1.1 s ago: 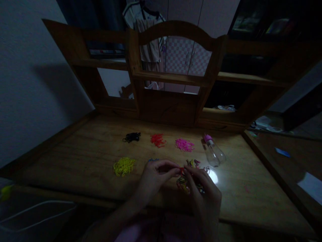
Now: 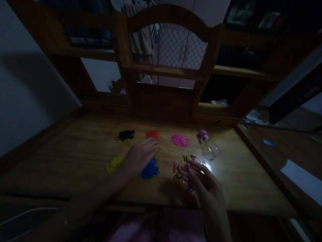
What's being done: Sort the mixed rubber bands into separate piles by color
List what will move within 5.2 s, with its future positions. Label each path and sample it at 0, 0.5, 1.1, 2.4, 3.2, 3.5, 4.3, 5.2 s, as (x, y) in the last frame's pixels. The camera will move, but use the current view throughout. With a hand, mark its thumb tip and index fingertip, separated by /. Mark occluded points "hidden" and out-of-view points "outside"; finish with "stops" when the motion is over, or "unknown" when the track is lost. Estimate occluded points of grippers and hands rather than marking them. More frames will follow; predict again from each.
blue rubber band: (188, 167) (177, 183) (149, 162) hidden hidden hidden hidden hidden
red rubber band: hidden hidden hidden hidden (178, 161) (181, 166) (154, 137) hidden
small bunch of yellow rubber bands: hidden hidden hidden hidden hidden (202, 173) (198, 171) (168, 177)
left hand: (160, 148)/(163, 144) (173, 183)/(179, 187) (143, 170)/(150, 166) (179, 167)/(182, 169) (177, 162)/(181, 159) (180, 168)/(183, 165) (160, 134)/(159, 130) (164, 172)/(176, 169)
right hand: (191, 172)/(190, 163) (179, 182)/(181, 168) (205, 178)/(204, 170) (191, 191)/(188, 187) (195, 179)/(193, 181) (202, 176)/(201, 178) (199, 175)/(196, 164) (199, 181)/(202, 167)

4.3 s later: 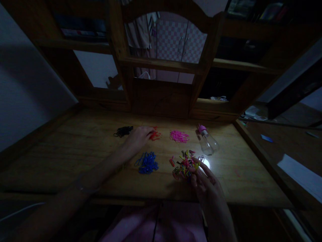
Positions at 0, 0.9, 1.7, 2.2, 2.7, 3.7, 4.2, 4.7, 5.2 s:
small bunch of yellow rubber bands: (196, 166) (166, 171) hidden hidden hidden hidden hidden hidden hidden
pink rubber band: hidden hidden hidden hidden hidden (183, 159) (188, 158) (190, 161) (179, 135)
left hand: (159, 129)/(157, 126) (163, 167)/(174, 164) (106, 152)/(116, 144) (184, 164)/(190, 159) (185, 161)/(187, 159) (179, 159)/(182, 159) (186, 158)/(186, 158) (185, 165)/(190, 164) (177, 134)/(180, 134)
right hand: (197, 170)/(195, 159) (197, 175)/(200, 162) (219, 174)/(218, 169) (212, 175)/(212, 172) (212, 175)/(210, 172) (193, 161)/(189, 162) (195, 162)/(192, 162) (193, 166)/(190, 165) (206, 162)/(201, 160)

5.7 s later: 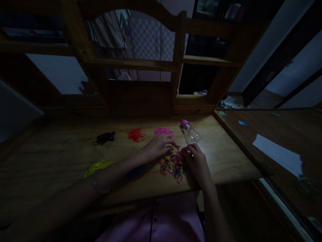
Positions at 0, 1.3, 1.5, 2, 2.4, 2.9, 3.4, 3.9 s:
pink rubber band: (180, 151) (168, 134) hidden hidden hidden hidden hidden hidden
pink rubber band: hidden hidden hidden hidden hidden (185, 145) (192, 145) (166, 129)
left hand: (174, 148)/(176, 147) (170, 136)/(172, 135) (180, 144)/(179, 144) (180, 146)/(181, 144) (182, 145)/(181, 144) (186, 146)/(186, 145) (193, 147)/(193, 145) (169, 129)/(168, 130)
right hand: (186, 152)/(182, 152) (197, 148)/(199, 142) (199, 148)/(200, 143) (195, 149)/(194, 145) (189, 151)/(188, 151) (195, 149)/(195, 148) (193, 147)/(193, 148) (197, 155)/(194, 151)

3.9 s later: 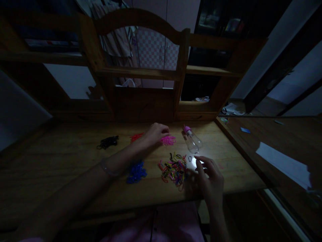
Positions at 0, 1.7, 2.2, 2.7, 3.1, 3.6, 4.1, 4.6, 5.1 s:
black rubber band: (179, 157) (179, 157) (179, 156) (175, 156) (152, 143) hidden hidden hidden hidden
left hand: (172, 135)/(171, 136) (173, 152)/(176, 152) (172, 159)/(181, 157) (171, 156)/(174, 156) (150, 144)/(151, 145) unknown
right hand: (199, 162)/(196, 159) (204, 164)/(202, 161) (205, 164)/(202, 161) (204, 164)/(202, 161) stops

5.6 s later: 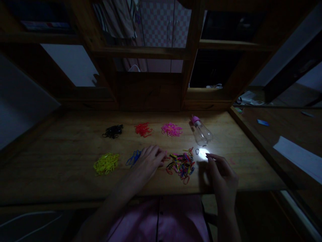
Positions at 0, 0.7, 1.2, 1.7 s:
small bunch of red rubber bands: (166, 159) (172, 170) (161, 167) (165, 179)
left hand: (163, 161)/(166, 158) (166, 178)/(175, 175) (154, 167)/(158, 172) (169, 185)/(168, 178)
right hand: (212, 159)/(209, 156) (211, 161)/(209, 156) (210, 163)/(207, 160) (188, 179)/(189, 182)

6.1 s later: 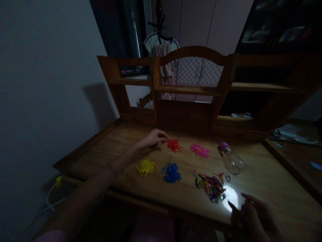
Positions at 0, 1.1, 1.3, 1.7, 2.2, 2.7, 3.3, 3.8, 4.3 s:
pink rubber band: (195, 173) (196, 171) (199, 167) (203, 158) (208, 150) hidden hidden hidden hidden
left hand: (167, 141)/(168, 141) (194, 205)/(197, 208) (195, 203)/(198, 207) (195, 203)/(199, 211) (194, 203)/(199, 213) (195, 204)/(199, 214) (194, 205)/(199, 214) stops

